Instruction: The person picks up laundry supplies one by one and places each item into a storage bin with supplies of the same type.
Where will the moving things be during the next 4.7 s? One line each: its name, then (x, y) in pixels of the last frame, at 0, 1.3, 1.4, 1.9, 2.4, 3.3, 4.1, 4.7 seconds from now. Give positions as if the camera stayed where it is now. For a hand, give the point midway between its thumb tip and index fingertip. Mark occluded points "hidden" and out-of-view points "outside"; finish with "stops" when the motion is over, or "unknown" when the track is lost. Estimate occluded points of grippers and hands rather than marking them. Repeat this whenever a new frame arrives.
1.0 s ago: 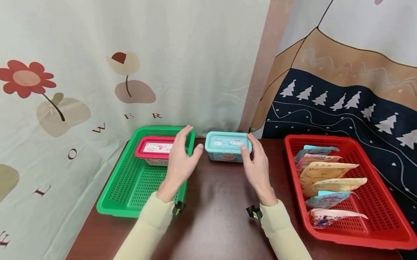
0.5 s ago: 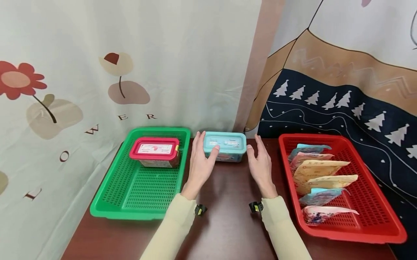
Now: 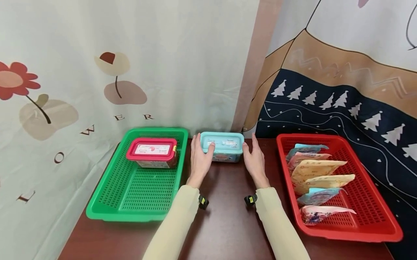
light blue laundry pod box: (222, 146) (222, 146) (222, 146) (223, 150) (225, 154) (221, 152) (186, 156) (152, 161)
left hand: (200, 138) (196, 142) (195, 142) (196, 146) (197, 150) (189, 149) (150, 150) (118, 155)
right hand: (244, 138) (238, 140) (238, 140) (239, 144) (243, 149) (243, 147) (211, 153) (179, 160)

